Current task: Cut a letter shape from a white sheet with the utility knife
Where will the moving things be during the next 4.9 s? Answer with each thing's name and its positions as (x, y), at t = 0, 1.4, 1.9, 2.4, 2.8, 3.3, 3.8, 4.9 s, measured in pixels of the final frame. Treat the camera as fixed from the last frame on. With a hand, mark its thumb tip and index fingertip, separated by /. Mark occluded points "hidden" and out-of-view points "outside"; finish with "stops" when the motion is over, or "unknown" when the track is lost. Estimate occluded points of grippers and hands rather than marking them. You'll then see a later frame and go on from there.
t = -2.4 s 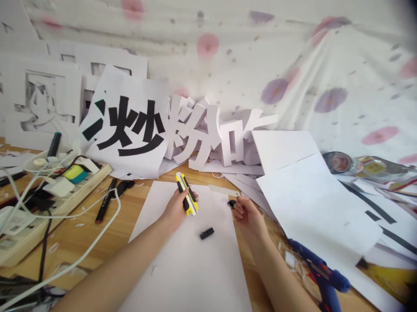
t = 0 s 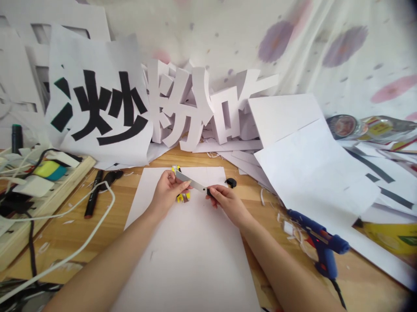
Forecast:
yellow and black utility knife handle: (181, 185) (181, 185) (181, 185) (181, 185) (181, 185) (179, 178) (169, 172) (160, 172)
silver snap-off blade: (192, 182) (192, 184) (192, 184) (193, 185) (198, 182) (205, 178) (209, 174) (199, 186)
black knife slider: (211, 192) (212, 193) (213, 193) (211, 194) (214, 192) (219, 189) (222, 186) (223, 195)
left hand: (191, 181)/(173, 180) (192, 183)/(172, 181) (191, 185)/(172, 183) (192, 185)/(174, 184) (189, 185)/(176, 177) (185, 188)/(174, 168) (183, 177)/(180, 168) (164, 167)/(163, 169)
right hand: (210, 188)/(207, 193) (211, 190)/(204, 190) (212, 189)/(206, 191) (207, 195)/(207, 194) (210, 193)/(212, 193) (216, 190)/(217, 190) (219, 187)/(221, 188) (219, 195)/(217, 196)

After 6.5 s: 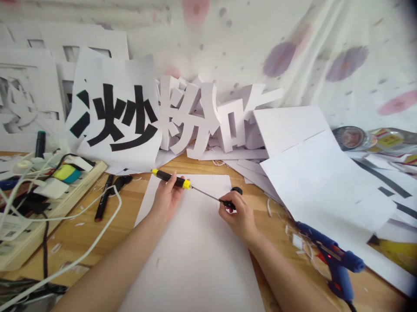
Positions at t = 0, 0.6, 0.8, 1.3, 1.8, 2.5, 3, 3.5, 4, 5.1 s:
yellow and black utility knife handle: (171, 179) (181, 183) (184, 183) (184, 184) (170, 177) (169, 172) (171, 173) (171, 175) (172, 178) (183, 184)
black knife slider: (228, 205) (221, 205) (220, 205) (216, 204) (226, 202) (226, 202) (225, 200) (225, 200) (225, 200) (216, 201)
left hand: (175, 173)/(172, 176) (188, 179)/(182, 180) (188, 178)/(185, 180) (188, 180)/(186, 181) (170, 173)/(171, 170) (170, 172)/(168, 161) (173, 174)/(170, 162) (175, 175)/(171, 164) (176, 176)/(171, 168) (189, 184)/(183, 174)
right hand: (225, 204)/(221, 203) (218, 204)/(214, 204) (217, 203)/(211, 203) (213, 203)/(208, 202) (224, 201)/(219, 198) (224, 198)/(228, 203) (223, 198)/(226, 202) (222, 198)/(225, 201) (223, 196)/(224, 198) (216, 200)/(212, 200)

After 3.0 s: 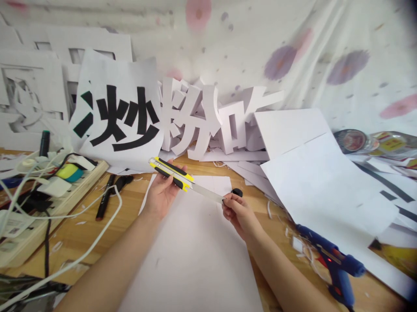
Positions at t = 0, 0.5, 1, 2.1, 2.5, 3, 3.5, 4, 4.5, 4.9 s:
yellow and black utility knife handle: (172, 174) (172, 176) (173, 178) (184, 185) (188, 188) stops
silver snap-off blade: (208, 193) (207, 194) (208, 194) (198, 193) stops
black knife slider: (225, 202) (225, 202) (225, 202) (216, 202) stops
left hand: (174, 175)/(171, 162) (176, 176)/(172, 165) (177, 177)/(172, 169) (189, 185)/(184, 175) (193, 187)/(187, 178) (195, 189)/(188, 179) (193, 189)/(186, 178) (194, 189)/(188, 177) (194, 188)/(187, 177) (196, 186)/(189, 178)
right hand: (223, 199)/(226, 203) (222, 199)/(225, 203) (223, 198)/(224, 199) (216, 201)/(212, 201) (221, 196)/(210, 195) (219, 196)/(209, 192) (214, 199)/(205, 199) (215, 201)/(211, 213) stops

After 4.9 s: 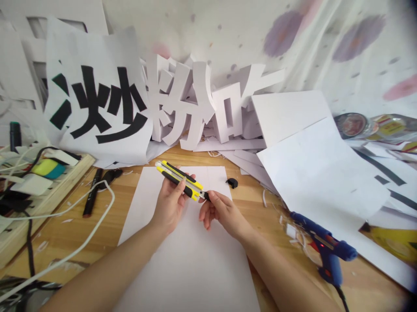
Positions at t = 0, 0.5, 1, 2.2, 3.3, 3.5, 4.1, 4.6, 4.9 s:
yellow and black utility knife handle: (179, 180) (180, 182) (181, 183) (180, 180) (182, 183) (179, 184) (141, 172) (145, 173) (155, 176)
silver snap-off blade: (189, 186) hidden hidden (186, 184) (184, 182) (181, 185) (180, 193) (193, 197) (193, 197)
black knife slider: (207, 196) (208, 198) (207, 200) (207, 199) (200, 198) (197, 202) (194, 211) (202, 201) (213, 191)
left hand: (186, 178)/(180, 170) (187, 176)/(183, 179) (188, 177)/(183, 179) (186, 182)/(181, 169) (189, 182)/(186, 170) (183, 178)/(182, 172) (142, 165)/(148, 168) (139, 165)/(144, 163) (149, 165)/(154, 164)
right hand: (209, 190)/(202, 203) (208, 190)/(197, 202) (207, 192)/(198, 204) (212, 201)/(207, 205) (204, 201)/(205, 206) (198, 202)/(199, 212) (190, 207)/(195, 219) (200, 203)/(210, 213) (210, 192)/(218, 189)

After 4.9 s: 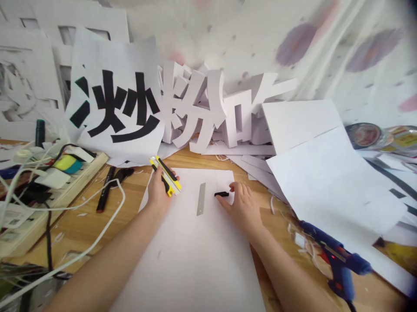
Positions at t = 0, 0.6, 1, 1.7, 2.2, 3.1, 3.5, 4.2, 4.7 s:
yellow and black utility knife handle: (166, 176) (175, 177) (177, 178) (168, 176) (168, 176) (174, 179) (174, 180) (172, 179) (180, 182)
silver snap-off blade: (201, 198) (203, 197) (207, 195) (197, 206) (197, 206) (199, 210) (199, 209) (194, 214) (192, 200)
left hand: (161, 165)/(166, 165) (165, 167)/(179, 165) (166, 167)/(180, 166) (155, 165)/(167, 164) (155, 165)/(168, 165) (161, 166)/(172, 166) (162, 168)/(174, 166) (159, 166)/(172, 164) (175, 171)/(180, 169)
right hand: (219, 195)/(227, 192) (204, 210)/(209, 208) (217, 208)/(216, 209) (211, 214)/(215, 219) (210, 217)/(213, 221) (213, 223)/(218, 223) (215, 221)/(219, 223) (209, 228)/(212, 231) (201, 209)/(202, 217)

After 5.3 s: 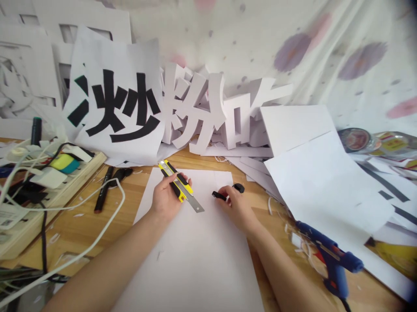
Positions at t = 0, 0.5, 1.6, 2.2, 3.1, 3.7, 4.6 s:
silver snap-off blade: (191, 198) (190, 197) (191, 198) (191, 197) (190, 193) (188, 191) (184, 187)
black knife slider: (219, 196) (200, 216) (206, 215) (206, 213) (203, 205) (202, 204) (196, 202)
left hand: (177, 174)/(175, 167) (178, 176)/(172, 166) (183, 189)/(175, 165) (183, 188)/(174, 166) (179, 184)/(169, 165) (175, 179)/(168, 165) (183, 181)/(182, 171)
right hand: (218, 199)/(218, 197) (196, 227)/(204, 218) (199, 220)/(207, 213) (199, 218)/(207, 211) (203, 208)/(211, 209) (207, 206)/(209, 208) (198, 204)/(204, 200)

